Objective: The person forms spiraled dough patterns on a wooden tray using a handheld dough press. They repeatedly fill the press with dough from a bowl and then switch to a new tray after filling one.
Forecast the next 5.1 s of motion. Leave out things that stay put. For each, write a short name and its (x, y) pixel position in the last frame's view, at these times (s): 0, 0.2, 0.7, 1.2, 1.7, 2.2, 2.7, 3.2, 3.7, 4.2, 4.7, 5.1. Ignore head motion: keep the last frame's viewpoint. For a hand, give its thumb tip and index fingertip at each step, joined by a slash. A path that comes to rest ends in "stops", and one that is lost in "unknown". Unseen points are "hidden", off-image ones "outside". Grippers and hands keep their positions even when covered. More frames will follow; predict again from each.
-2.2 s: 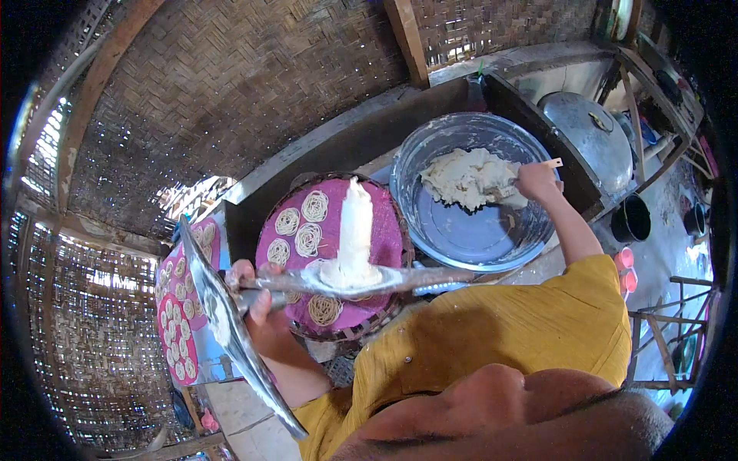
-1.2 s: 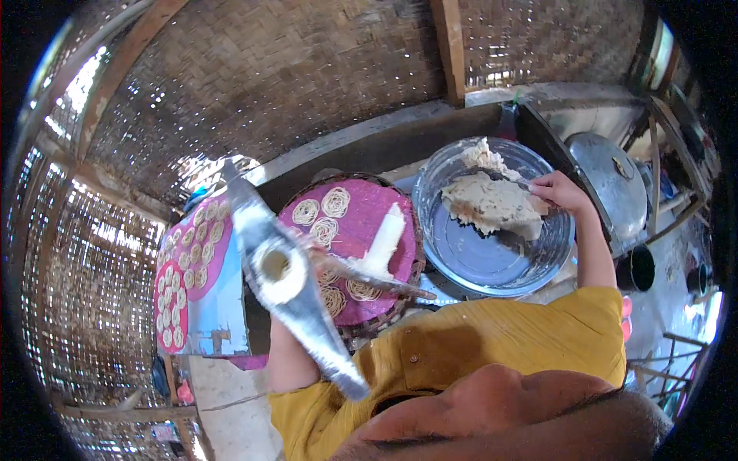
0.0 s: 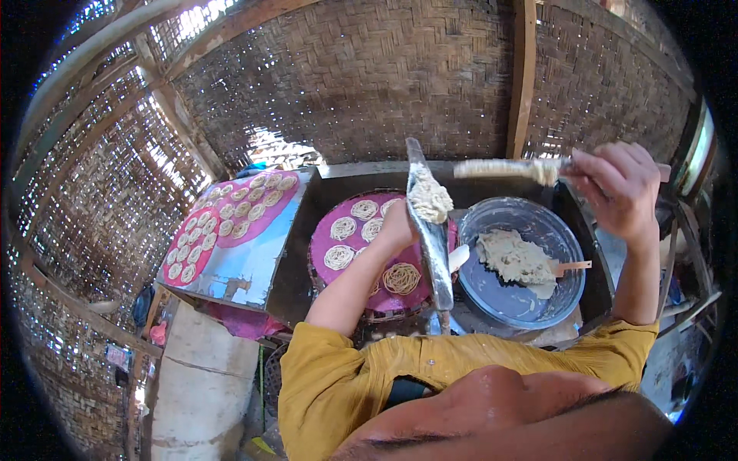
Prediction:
metal dough press barrel with handles: (428, 213) (442, 219) (421, 211) (423, 208) (452, 222) (444, 219) (453, 194) (447, 195) (456, 191) (375, 180) (350, 190) (374, 237)
wooden press plunger with handles: (452, 267) (462, 264) (447, 263) (453, 268) (474, 262) (465, 271) (490, 250) (481, 248) (485, 247) (454, 230) (442, 242) (449, 194)
flat wooden dough stick: (553, 171) (538, 180) (525, 186) (494, 217) (514, 191) (514, 195) (486, 202) (509, 207) (514, 197) (554, 266) (536, 267) hidden
left hand: (444, 218)/(444, 206) (455, 224)/(450, 209) (441, 210)/(440, 197) (425, 205)/(433, 203) (458, 226)/(460, 207) (451, 216)/(451, 206) (461, 187)/(466, 183) (436, 178)/(452, 175) (448, 178)/(460, 174) (408, 191)/(405, 175) (381, 197)/(380, 164) (390, 252)/(392, 226)
right hand: (570, 187)/(566, 169) (553, 186)/(552, 173) (538, 199)/(542, 187) (510, 223)/(515, 207) (525, 192)/(537, 185) (493, 214)/(492, 211) (503, 219)/(503, 213) (517, 217)/(521, 206) (520, 207)/(523, 196) (561, 254)/(564, 252) (505, 228)/(458, 240) (449, 219)/(457, 158)

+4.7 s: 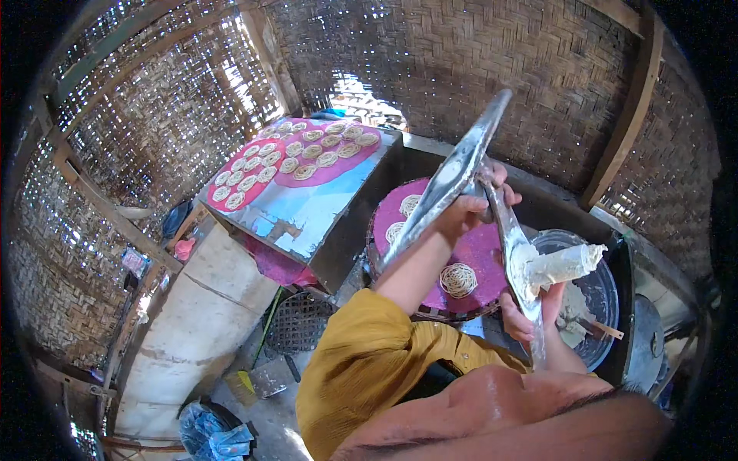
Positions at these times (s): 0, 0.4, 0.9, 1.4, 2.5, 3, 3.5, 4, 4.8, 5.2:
metal dough press barrel with handles: (454, 179) (452, 231) (478, 232) (481, 222) (471, 210) (472, 211) (486, 229) (491, 219) (500, 237) (507, 244)
wooden press plunger with handles: (521, 267) (549, 225) (504, 204) (526, 210) (496, 205) (493, 202) (509, 225) (513, 218) (533, 235) (525, 233)
left hand: (485, 200)/(493, 164) (463, 253)/(473, 227) (485, 268)/(500, 217) (459, 178)/(490, 120) (404, 133)/(423, 139) (387, 132)/(406, 138) (460, 174)/(477, 178) (481, 221)/(485, 234) (429, 124)/(488, 124) (451, 150)/(473, 161)
right hand: (577, 276)/(533, 269) (544, 252)/(565, 190) (500, 272)/(512, 214) (557, 273)/(505, 261) (533, 248)/(519, 249) (528, 252)/(519, 244) (542, 274)/(533, 263) (535, 268)/(528, 255) (562, 281)/(530, 282) (549, 267)/(535, 284)

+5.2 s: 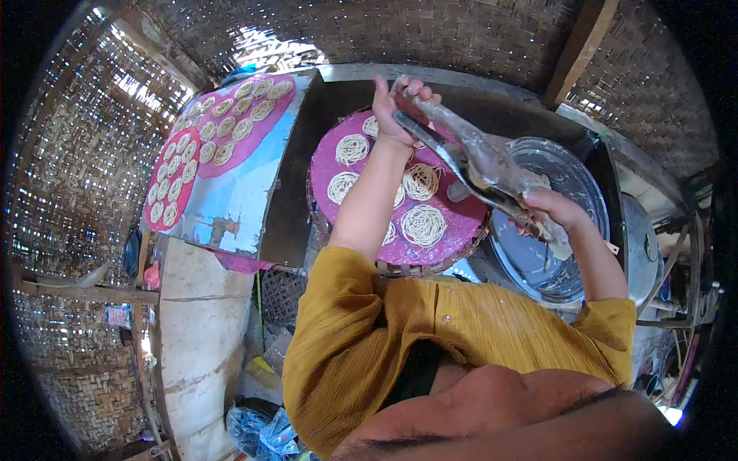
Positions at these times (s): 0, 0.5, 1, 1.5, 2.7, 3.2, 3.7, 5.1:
metal dough press barrel with handles: (470, 176) (463, 179) (460, 182) (473, 181) (508, 163) (484, 178) (485, 185) (468, 177)
wooden press plunger with handles: (490, 159) (492, 177) (490, 178) (505, 181) (539, 164) (516, 176) (516, 182) (491, 168)
round woven bamboo tray: (400, 194) (400, 194) (400, 194) (400, 194) (408, 181) stops
left hand: (371, 78)/(403, 84) (351, 81)/(382, 100) (347, 89)/(375, 107) (474, 161)/(474, 164) (432, 270)/(459, 257) (431, 249)/(434, 238) (434, 244)/(431, 232) (362, 86)/(399, 68)
right hand: (527, 195)/(513, 213) (537, 225)/(527, 226) (535, 231)/(526, 226) (544, 234)/(532, 220) (564, 228)/(546, 211) (551, 240)/(530, 226) (548, 250)/(528, 233) (528, 198)/(527, 221)

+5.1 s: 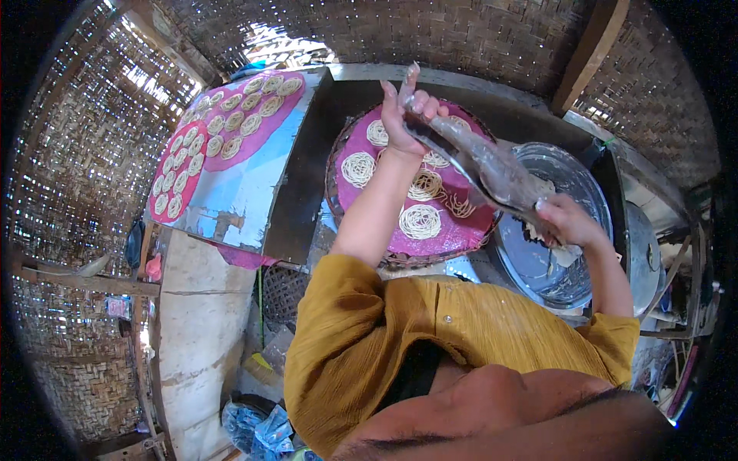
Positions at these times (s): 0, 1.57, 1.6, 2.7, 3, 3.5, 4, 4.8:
metal dough press barrel with handles: (475, 179) (476, 168) (478, 167) (309, 279) (319, 278) (365, 263) (342, 241) (359, 248)
wooden press plunger with handles: (498, 171) (503, 170) (505, 169) (316, 263) (329, 267) (381, 268) (363, 246) (374, 238)
left hand: (373, 84)/(410, 68) (479, 176)/(484, 178) (477, 177)/(482, 180) (325, 258)/(311, 247) (330, 267)/(320, 259) (358, 258)/(346, 250) (324, 216)/(321, 214) (357, 138)/(349, 140)
right hand: (535, 202)/(532, 225) (541, 221)/(536, 224) (542, 219)/(536, 222) (499, 194)/(495, 190) (492, 200)/(486, 198) (495, 174)/(496, 165) (488, 171)/(493, 162) (495, 185)/(496, 162)

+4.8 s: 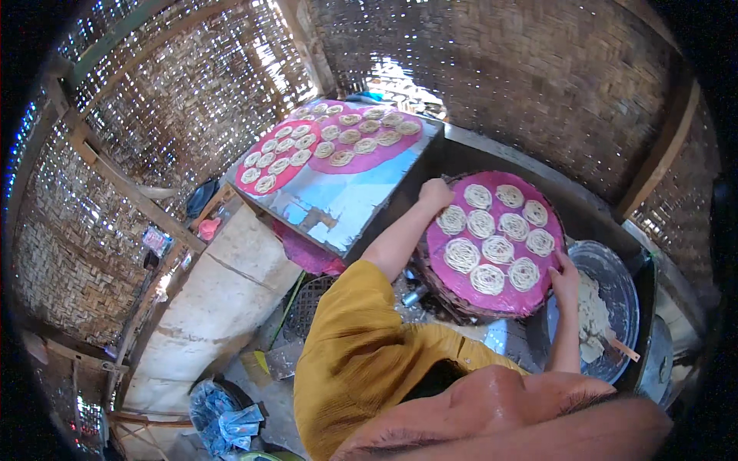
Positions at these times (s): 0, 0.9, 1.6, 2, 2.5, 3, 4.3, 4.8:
metal dough press barrel with handles: (415, 295) (415, 295) (415, 295) (415, 295) (415, 295) (415, 295) (394, 280) (403, 234)
wooden press plunger with handles: (432, 294) (432, 294) (432, 294) (432, 294) (432, 294) (432, 294) (411, 279) (428, 228)
round pink mesh mat: (494, 242) (387, 168) (322, 172) stops
round pink mesh mat with orange streak: hidden hidden (330, 251) (307, 247) (302, 188) (495, 201) (496, 237) (498, 241)
left hand: (450, 195)/(441, 194) (327, 138)/(327, 140) (294, 253)/(286, 257) (258, 241)/(252, 242) (257, 147)/(255, 129) (398, 179)/(409, 161) (384, 283)/(388, 272) (416, 247)/(411, 232)
right hand: (552, 270)/(558, 250) (461, 162)/(454, 137) (403, 164)/(396, 145) (393, 195)/(386, 179) (417, 226)/(402, 221) (558, 215)/(549, 198) (552, 277)/(568, 256) (485, 293)/(485, 261)

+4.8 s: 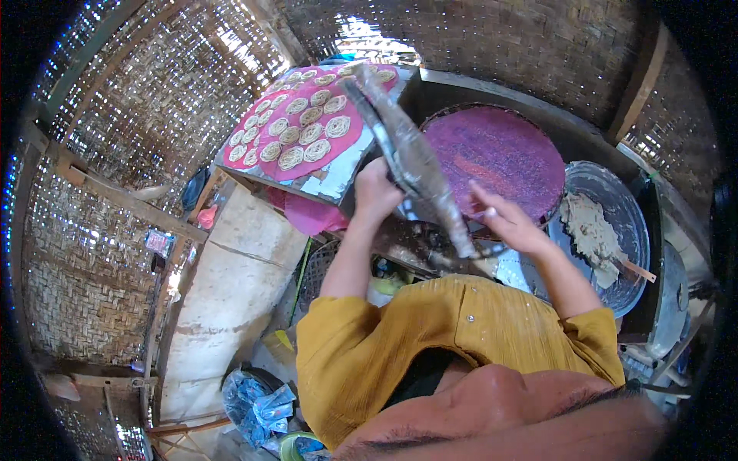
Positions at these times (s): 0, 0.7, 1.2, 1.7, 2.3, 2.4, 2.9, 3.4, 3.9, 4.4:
metal dough press barrel with handles: (392, 167) (515, 190) (514, 190) (516, 176) (525, 198) (529, 196) (524, 189) (541, 177) (468, 157) (357, 210)
wooden press plunger with handles: (415, 156) (535, 174) (532, 182) (539, 172) (548, 194) (552, 194) (545, 185) (560, 176) (487, 148) (343, 193)
left hand: (407, 180)/(400, 166) (434, 77)/(476, 69) (444, 88)/(478, 82) (432, 68)/(467, 60) (453, 76)/(486, 81) (460, 73)/(493, 77) (526, 175)/(531, 179) (501, 201)/(502, 190) (498, 172)/(492, 146) (367, 188)/(361, 178)
right hand: (485, 212)/(479, 182) (568, 200)/(552, 228) (564, 215)/(562, 245) (574, 213)/(573, 230) (576, 237)/(574, 251) (578, 237)/(576, 254) (572, 230)/(567, 239) (582, 223)/(576, 235) (523, 203)/(515, 202) (512, 234)/(518, 229)

